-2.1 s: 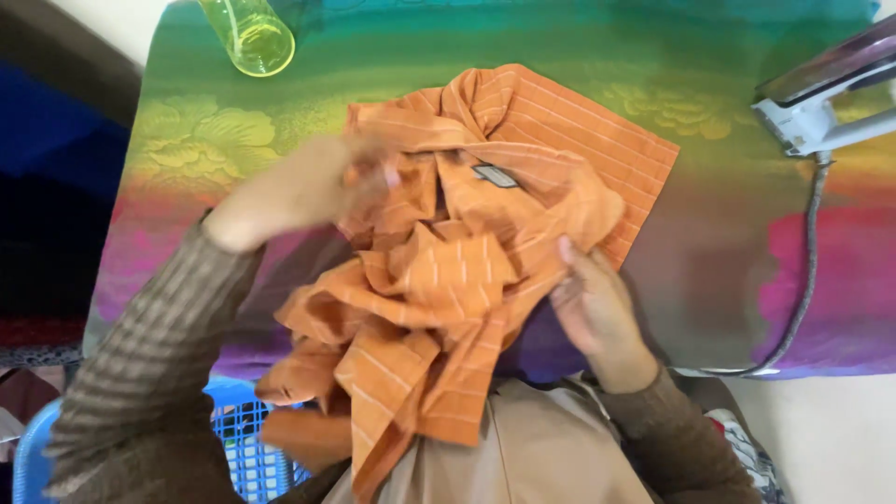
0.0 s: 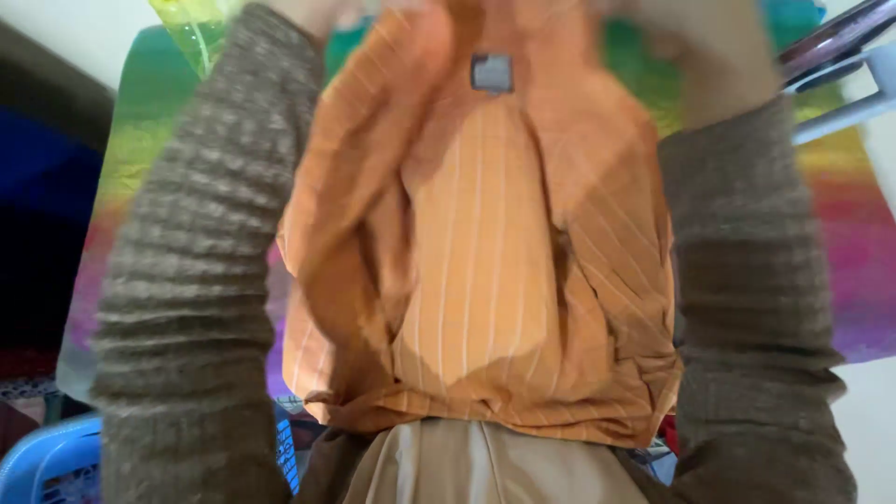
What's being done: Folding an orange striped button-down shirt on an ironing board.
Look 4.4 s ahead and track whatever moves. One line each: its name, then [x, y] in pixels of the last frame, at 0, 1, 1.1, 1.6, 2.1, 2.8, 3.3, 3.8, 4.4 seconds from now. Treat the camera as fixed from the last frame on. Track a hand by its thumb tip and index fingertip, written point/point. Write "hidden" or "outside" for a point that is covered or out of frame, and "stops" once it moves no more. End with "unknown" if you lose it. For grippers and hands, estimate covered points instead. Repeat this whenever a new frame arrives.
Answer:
orange striped button-down shirt: hidden [470, 233] [475, 218] [482, 213] [483, 219] [477, 218] stops

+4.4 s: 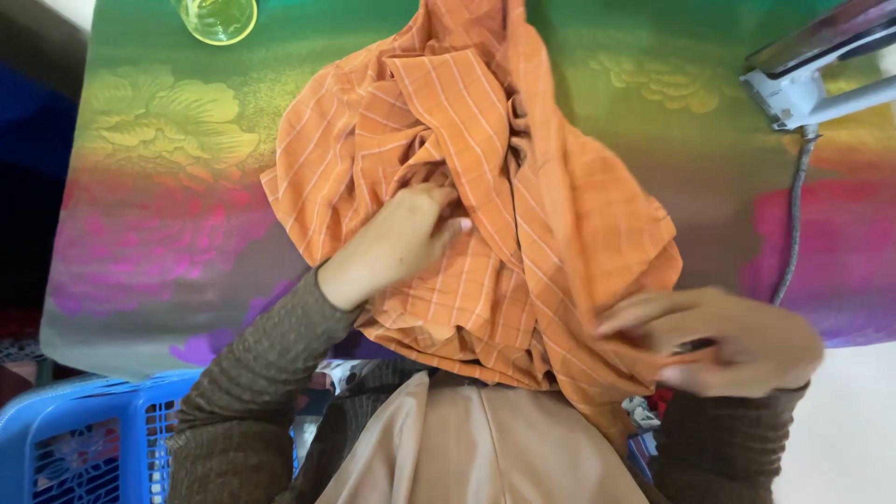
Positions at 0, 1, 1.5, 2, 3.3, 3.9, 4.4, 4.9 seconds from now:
left hand: [465, 225]/[462, 209] [505, 13]/[498, 12] [494, 174]/[479, 123] [438, 95]/[423, 99] [509, 218]/[521, 203] [471, 154]/[481, 155] [403, 135]/[403, 124] [392, 146]/[383, 152]
right hand: [673, 374]/[656, 359] [601, 110]/[600, 97] [651, 121]/[646, 91] [740, 41]/[751, 17] [574, 297]/[585, 294] [564, 242]/[572, 233] [614, 187]/[617, 184] [599, 191]/[597, 185]

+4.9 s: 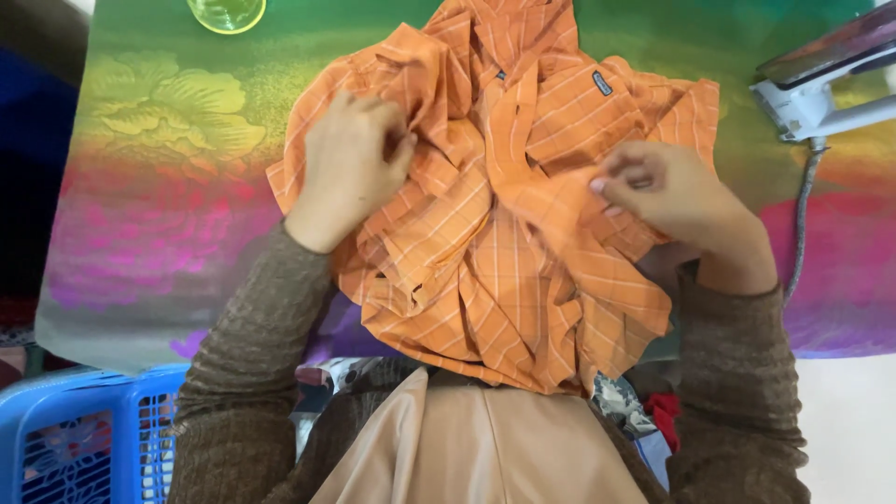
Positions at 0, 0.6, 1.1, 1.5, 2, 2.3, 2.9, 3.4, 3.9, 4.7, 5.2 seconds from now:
left hand: [400, 141]/[391, 148] [477, 242]/[488, 230] [498, 233]/[502, 220] [503, 234]/[513, 226] [510, 237]/[513, 219] [514, 237]/[520, 223] [512, 241]/[519, 227] [507, 248]/[511, 232] [514, 249]/[509, 235] [496, 228]/[499, 213] [495, 192]/[492, 177]
right hand: [605, 192]/[603, 186] [587, 214]/[594, 201] [542, 237]/[568, 225] [516, 244]/[539, 244] [524, 238]/[535, 232] [541, 230]/[550, 227] [521, 240]/[530, 239] [522, 244]/[526, 237] [516, 253]/[522, 245] [563, 222]/[556, 217] [527, 197]/[536, 195]

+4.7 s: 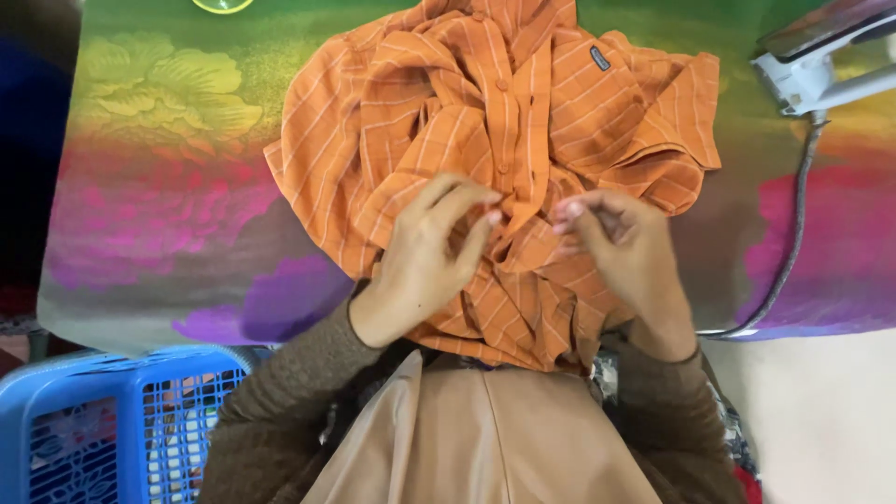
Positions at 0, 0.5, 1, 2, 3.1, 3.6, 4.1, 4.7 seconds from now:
orange striped button-down shirt: [498, 179] [497, 176] [501, 176] [500, 175] [500, 173] [502, 176] [507, 164] [507, 162]
left hand: [498, 217]/[501, 201] [496, 179]/[494, 162] [516, 168]/[517, 155] [523, 161]/[523, 149] [524, 153]/[519, 145] [498, 152]/[500, 138] [495, 70]/[493, 67] [521, 69]/[519, 65]
right hand: [567, 210]/[560, 205] [529, 184]/[539, 182] [544, 158]/[550, 155] [546, 157]/[542, 157] [536, 160]/[538, 160] [545, 146]/[538, 130] [542, 79]/[552, 86] [559, 69]/[557, 74]

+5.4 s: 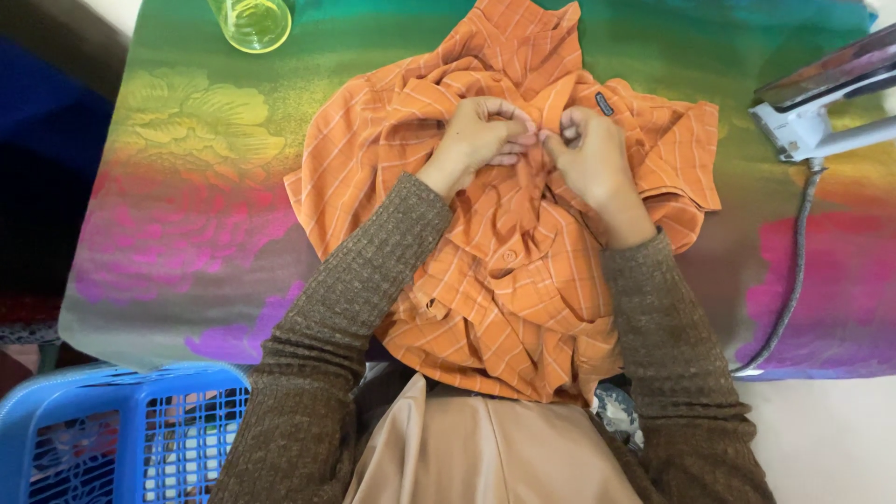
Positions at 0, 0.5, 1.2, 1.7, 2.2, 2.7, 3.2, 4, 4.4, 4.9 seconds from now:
left hand: [528, 126]/[531, 124] [513, 115]/[513, 117] [516, 131]/[519, 129] [519, 132]/[520, 123] [517, 128]/[518, 121] [528, 135]/[521, 129] [520, 131]/[518, 122] [458, 67]/[457, 60] [473, 141]/[473, 140] [499, 258]/[506, 215]
right hand: [549, 141]/[558, 142] [568, 122]/[576, 129] [535, 134]/[542, 135] [535, 131]/[541, 127] [543, 136]/[537, 129] [525, 135]/[532, 136] [528, 141]/[530, 136] [568, 113]/[559, 107] [551, 113]/[553, 114] [594, 204]/[584, 173]

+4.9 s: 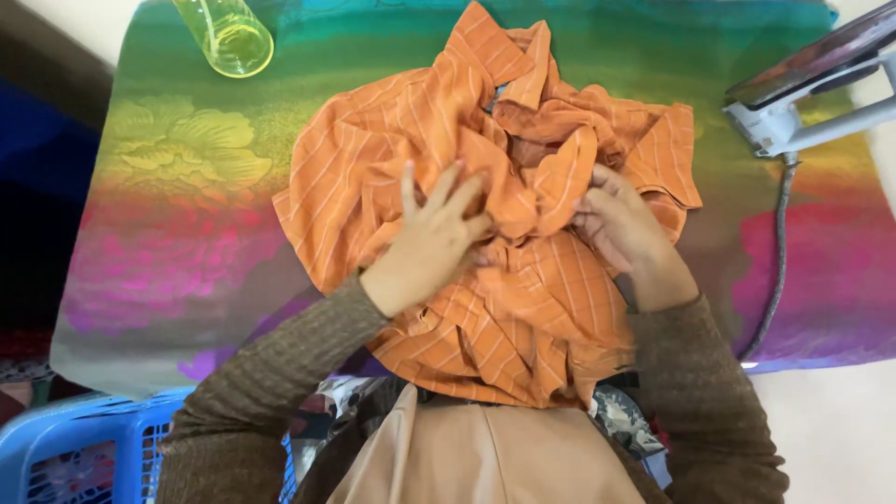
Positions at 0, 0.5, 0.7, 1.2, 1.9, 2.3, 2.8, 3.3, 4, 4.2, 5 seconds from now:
left hand: [484, 265]/[488, 222] [489, 278]/[492, 266] [507, 242]/[511, 237] [460, 259]/[470, 243] [512, 191]/[507, 186] [518, 176]/[515, 175] [509, 188]/[509, 180] [501, 186]/[500, 178] [502, 180]/[495, 178] [493, 208]/[491, 206] [469, 178]/[460, 150]
right hand: [576, 205]/[565, 174] [553, 282]/[538, 267] [556, 278]/[544, 271] [543, 234]/[543, 253] [548, 176]/[553, 172] [534, 172]/[561, 174] [511, 185]/[520, 194] [531, 195]/[526, 187] [519, 189]/[521, 187] [518, 209]/[514, 209] [535, 195]/[543, 197]

